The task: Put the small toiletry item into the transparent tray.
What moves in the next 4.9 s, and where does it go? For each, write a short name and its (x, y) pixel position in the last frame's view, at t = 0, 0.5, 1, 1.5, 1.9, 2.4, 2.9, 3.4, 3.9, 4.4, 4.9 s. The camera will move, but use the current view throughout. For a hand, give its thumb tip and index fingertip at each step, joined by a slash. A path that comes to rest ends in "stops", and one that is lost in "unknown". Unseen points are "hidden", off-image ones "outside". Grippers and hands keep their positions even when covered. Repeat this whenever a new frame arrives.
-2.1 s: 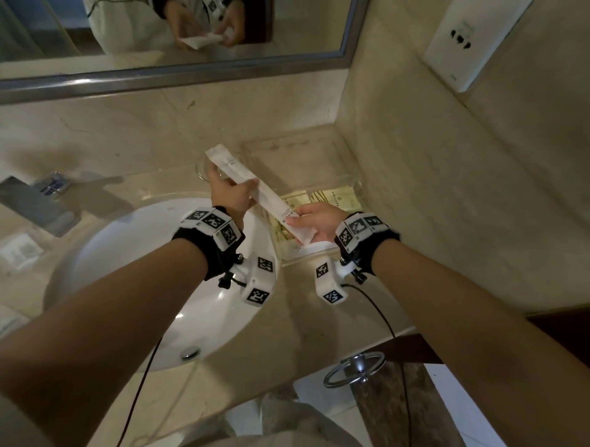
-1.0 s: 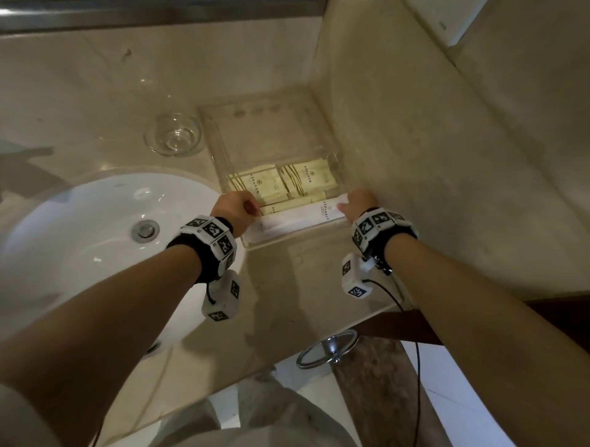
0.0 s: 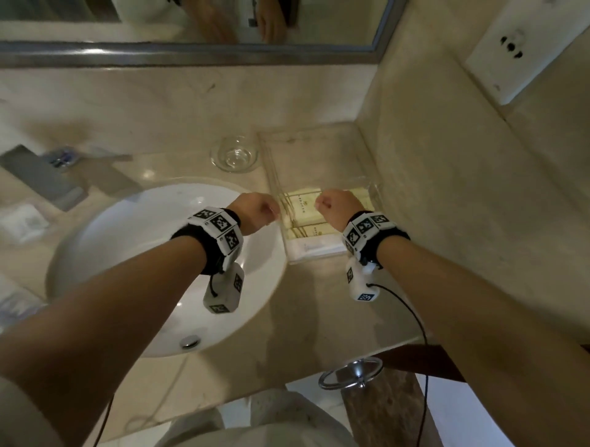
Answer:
small white packet with red stripe: (24, 222) (9, 225) outside (17, 239) (23, 244) (13, 221) (155, 180) (271, 186) (298, 189) (313, 219) (307, 229)
translucent razor kit packet: (17, 300) outside outside outside outside outside (100, 239) (243, 233) (266, 223) (245, 219) (249, 231)
left hand: (273, 213)/(278, 214) (11, 231)/(15, 234) outside outside outside outside (137, 190)/(130, 193) (250, 188)/(243, 197) (280, 188)/(271, 196) (257, 188)/(257, 192) (257, 194)/(257, 197)
right hand: (319, 203)/(320, 210) (56, 216)/(67, 229) (9, 245)/(16, 235) (54, 251)/(13, 233) (50, 244)/(40, 243) (33, 210)/(24, 204) (184, 174)/(172, 172) (286, 178)/(281, 184) (305, 188)/(302, 189) (318, 217)/(325, 223) (312, 229)/(324, 232)

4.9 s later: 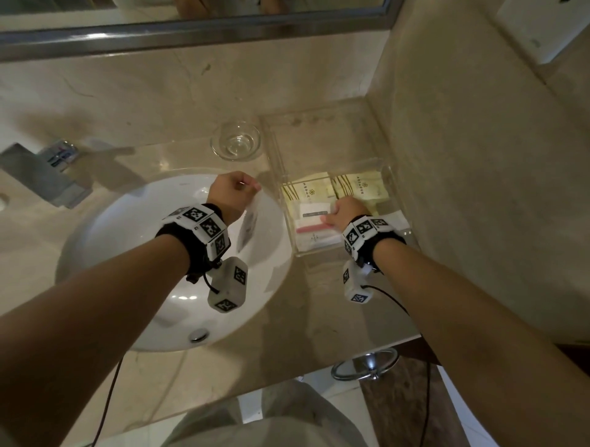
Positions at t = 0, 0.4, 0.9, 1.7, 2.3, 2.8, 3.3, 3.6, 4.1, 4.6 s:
translucent razor kit packet: (248, 224) (264, 208) (272, 186) (313, 176) (336, 191) (342, 206) (344, 196) (355, 195) (352, 207) (337, 210)
left hand: (258, 183)/(259, 186) (263, 171)/(269, 171) (271, 146)/(280, 147) (275, 183)/(271, 168) (315, 197)/(318, 195) (320, 180)/(321, 173) (308, 176)/(310, 173) (312, 189)/(316, 186) (306, 191)/(307, 191) (304, 191)/(302, 188)
right hand: (320, 218)/(332, 220) (313, 193)/(326, 199) (256, 208)/(275, 173) (305, 191)/(304, 185) (339, 194)/(332, 189) (342, 206)/(334, 197) (362, 205)/(362, 200) (382, 193)/(379, 178) (379, 203)/(389, 187) (340, 190)/(330, 187)

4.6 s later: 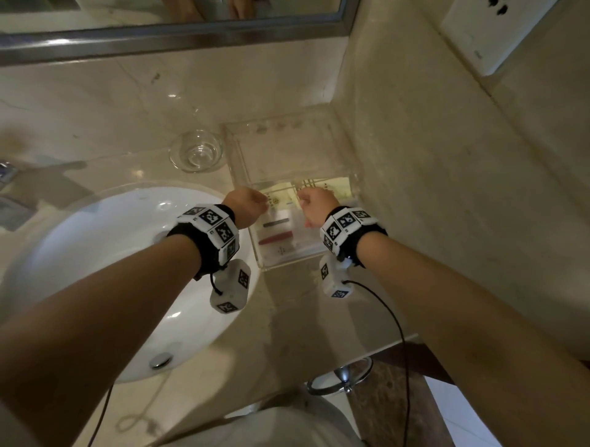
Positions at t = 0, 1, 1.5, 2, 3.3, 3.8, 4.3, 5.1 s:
translucent razor kit packet: (302, 221) (301, 224) (310, 219) (324, 218) (328, 220) (329, 217) (304, 227) (304, 227)
left hand: (267, 203)/(266, 200) (262, 200)/(264, 200) (290, 194)/(295, 196) (314, 205)/(319, 210) (312, 204)/(317, 202) (313, 207)/(313, 203) (283, 192)/(286, 195) (252, 209)/(260, 206)
right hand: (305, 201)/(296, 197) (299, 205)/(298, 205) (328, 186)/(316, 188) (336, 207)/(325, 190) (335, 207)/(342, 218) (347, 193)/(347, 198) (306, 193)/(304, 198) (309, 204)/(302, 207)

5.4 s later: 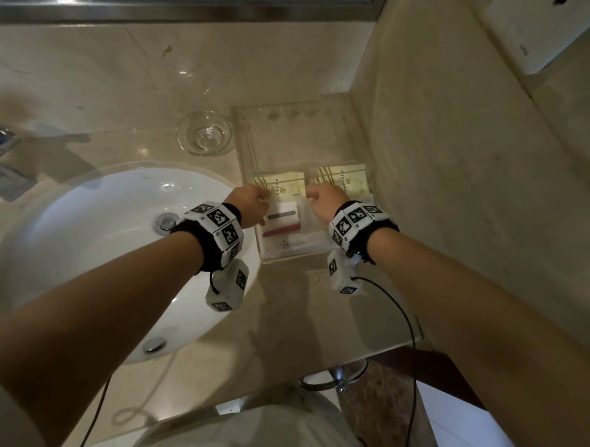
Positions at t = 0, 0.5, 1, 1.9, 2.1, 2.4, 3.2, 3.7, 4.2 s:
right hand: (318, 200)/(304, 198) (316, 197)/(309, 197) (320, 202)/(311, 200) (304, 206)/(302, 213) (302, 208)/(300, 211) (301, 208)/(298, 213) (321, 186)/(310, 191) (318, 189)/(310, 189) (279, 212)/(287, 217)

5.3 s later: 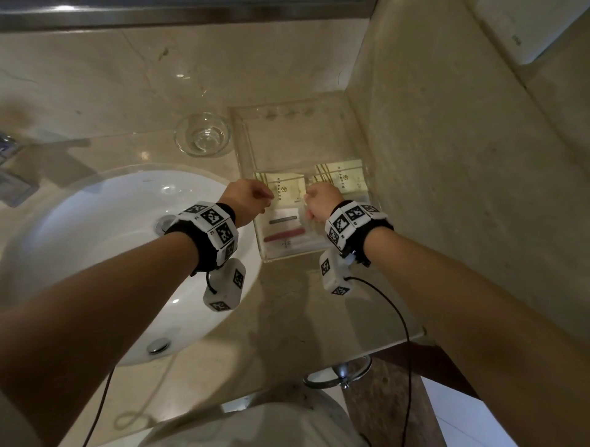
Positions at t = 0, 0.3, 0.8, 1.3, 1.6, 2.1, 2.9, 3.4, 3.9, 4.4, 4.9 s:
translucent razor kit packet: (314, 226) (323, 215) (328, 215) (337, 211) (338, 211) (330, 213) (331, 205) stops
left hand: (265, 198)/(271, 197) (284, 200)/(290, 200) (295, 207)/(300, 206) (318, 198)/(325, 198) (332, 200)/(328, 200) (315, 201)/(321, 200) (307, 237)/(306, 237) (309, 230)/(294, 204) (280, 259)/(285, 193) (280, 252)/(285, 189) (277, 251)/(295, 205)
right hand: (309, 200)/(305, 199) (319, 215)/(318, 208) (339, 225)/(332, 206) (355, 200)/(351, 190) (354, 201)/(352, 186) (346, 213)/(346, 212) (341, 233)/(346, 242) (341, 254)/(349, 229) (335, 248)/(339, 218) (332, 237)/(333, 202) (333, 238)/(329, 204)

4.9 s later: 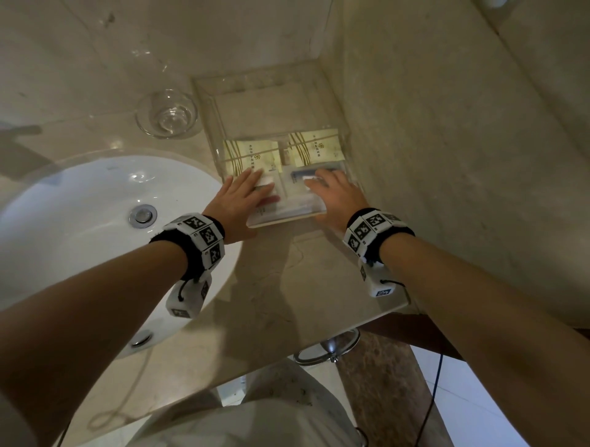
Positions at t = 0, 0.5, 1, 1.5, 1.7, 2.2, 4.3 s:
transparent tray: (287, 178) (288, 176) (290, 178) (289, 177) (289, 176) (289, 175) (270, 120)
left hand: (256, 232)/(272, 183) (267, 223)/(298, 205) (278, 230)/(306, 212) (275, 227)/(302, 209) (275, 227)/(302, 209) (286, 226)/(308, 212) (250, 157)/(261, 135)
right hand: (314, 215)/(308, 180) (335, 216)/(327, 201) (354, 226)/(340, 220) (349, 215)/(332, 217) (347, 217)/(336, 214) (352, 199)/(364, 195) (312, 161)/(337, 140)

